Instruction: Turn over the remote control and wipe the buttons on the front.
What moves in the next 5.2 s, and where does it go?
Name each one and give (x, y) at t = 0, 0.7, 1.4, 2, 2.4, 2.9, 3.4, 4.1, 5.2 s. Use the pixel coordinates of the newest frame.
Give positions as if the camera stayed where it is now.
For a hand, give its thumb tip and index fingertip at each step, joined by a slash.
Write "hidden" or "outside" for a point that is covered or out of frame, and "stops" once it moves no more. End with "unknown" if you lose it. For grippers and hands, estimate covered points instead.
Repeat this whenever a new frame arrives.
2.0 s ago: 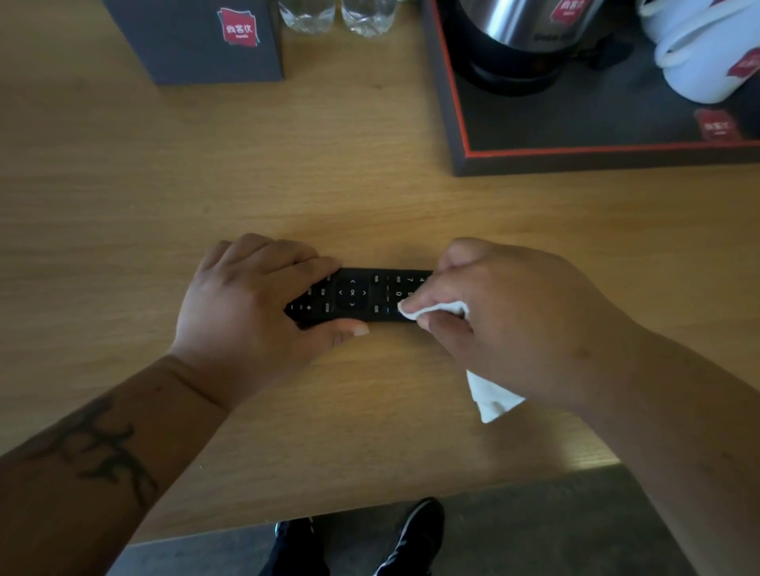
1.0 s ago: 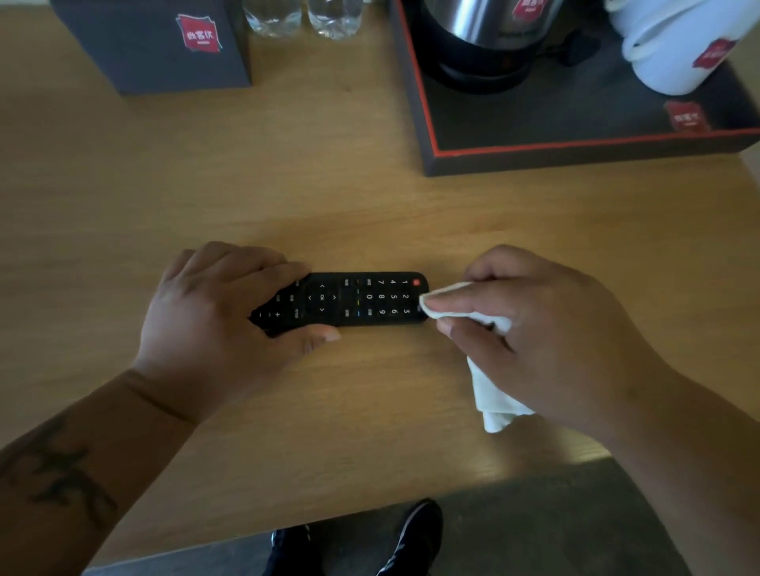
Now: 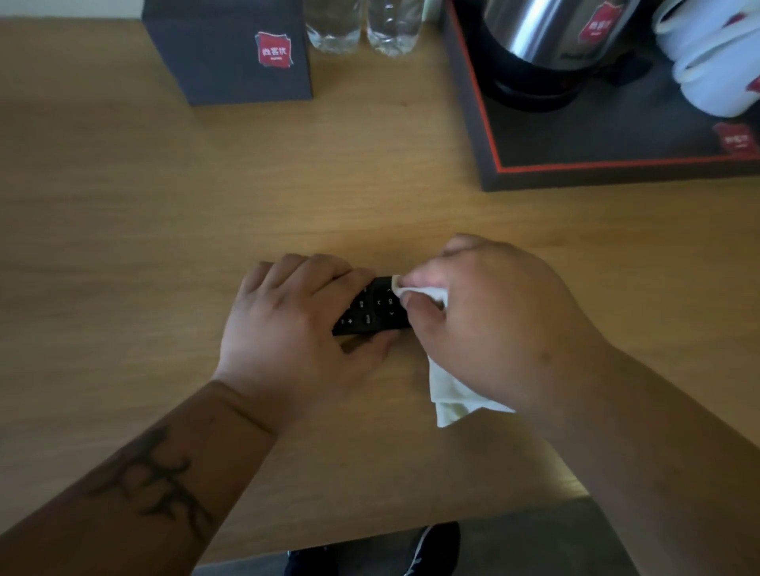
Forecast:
white cleaning cloth: (451, 368) (466, 385) (420, 368) (426, 382) (471, 388) (409, 385) (412, 405) (392, 368) (350, 389)
left hand: (390, 327)/(361, 276) (393, 329)/(365, 276) (390, 326)/(346, 263) (394, 337)/(345, 265) (375, 351)/(344, 264) (343, 350)/(316, 295) (343, 351)/(320, 297) (343, 353)/(322, 297) (337, 346)/(314, 305)
right hand: (407, 292)/(392, 282) (413, 293)/(402, 296) (380, 283)/(373, 286) (383, 315)/(367, 309) (428, 316)/(413, 306) (376, 301)/(363, 290) (370, 326)/(357, 317) (348, 272)/(336, 270) (321, 292)/(312, 286)

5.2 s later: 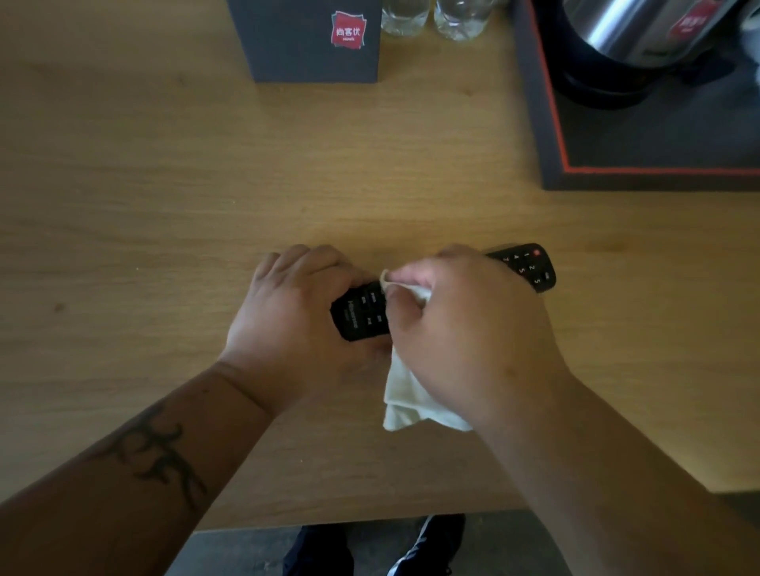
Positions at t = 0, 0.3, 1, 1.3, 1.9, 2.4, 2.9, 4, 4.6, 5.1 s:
black remote control: (443, 292) (442, 291) (450, 289) (450, 289) (445, 293) (442, 295) (440, 296) (442, 299) (450, 293) (424, 297)
white cleaning cloth: (412, 378) (441, 399) (461, 352) (461, 359) (456, 370) (481, 366) (447, 378) (466, 408) (419, 375) (492, 379)
left hand: (397, 335)/(372, 293) (401, 340)/(375, 289) (403, 334)/(389, 277) (435, 320)/(436, 328) (419, 291)/(424, 281) (386, 344)/(364, 279) (383, 348)/(357, 291) (385, 351)/(364, 291) (388, 361)/(353, 312) (366, 327)/(352, 247)
right hand: (391, 282)/(378, 275) (406, 297)/(393, 294) (450, 250)/(445, 226) (468, 271)/(504, 195) (430, 332)/(433, 282) (421, 304)/(424, 299) (404, 338)/(415, 342) (387, 351)/(385, 342) (354, 308)/(360, 308) (410, 299)/(416, 298)

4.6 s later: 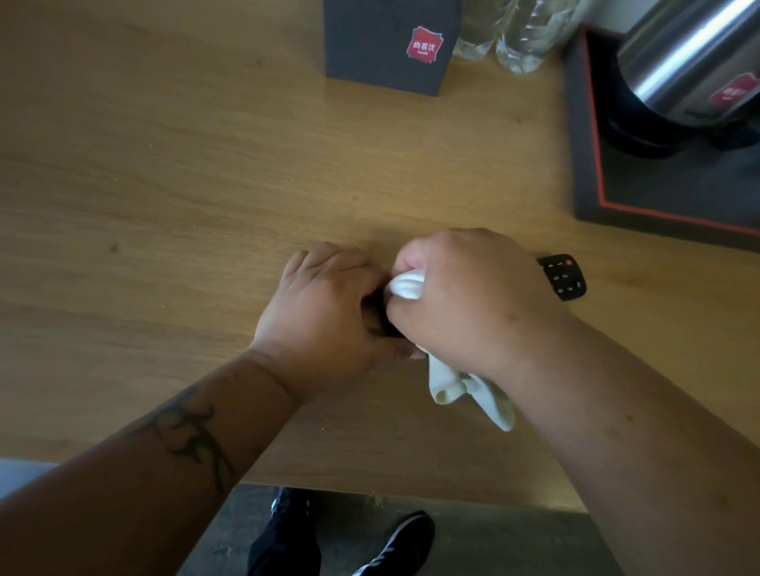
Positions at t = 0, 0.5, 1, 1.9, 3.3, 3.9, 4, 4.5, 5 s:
black remote control: (484, 295) (464, 293) (473, 298) (474, 287) (447, 315) (452, 314) (452, 314) (466, 311) (457, 307)
white cleaning cloth: (451, 362) (528, 375) (469, 350) (545, 394) (523, 403) (553, 408) (522, 398) (512, 396) (479, 381)
left hand: (421, 347)/(388, 300) (408, 311)/(404, 237) (413, 322)/(425, 272) (470, 387)/(412, 340) (480, 341)/(467, 284) (488, 341)/(475, 281) (489, 341)/(478, 283) (467, 359)/(480, 257) (406, 349)/(399, 288)
right hand: (399, 292)/(403, 294) (460, 289)/(465, 289) (411, 255)/(418, 254) (523, 293)/(526, 299) (528, 319)/(531, 321) (583, 321)/(590, 323) (563, 316)/(571, 318) (523, 326)/(533, 325) (481, 292)/(478, 288)

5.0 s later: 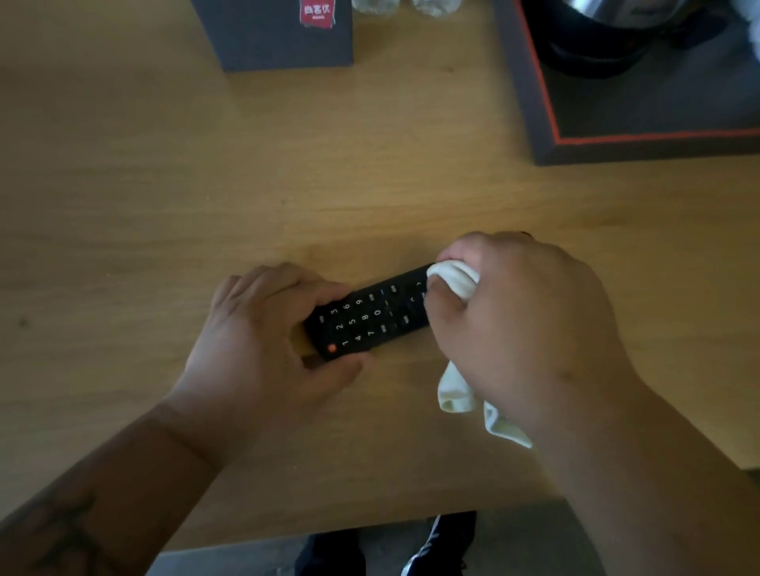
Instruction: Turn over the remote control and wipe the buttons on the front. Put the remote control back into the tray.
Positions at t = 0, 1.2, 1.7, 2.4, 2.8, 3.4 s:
black remote control: (418, 297) (429, 302) (428, 301) (415, 253) (526, 199) (646, 91)
white cleaning cloth: (469, 366) (409, 385) (503, 398) (483, 396) stops
left hand: (367, 360)/(351, 291) (358, 355)/(336, 313) (362, 358)/(350, 287) (345, 324)/(360, 223) (426, 296)/(380, 214) (468, 226)/(421, 183)
right hand: (434, 278)/(434, 273) (337, 327)/(344, 322) (439, 365)/(444, 341) (470, 277)/(443, 178) (528, 219)/(509, 179) (650, 106)/(605, 72)

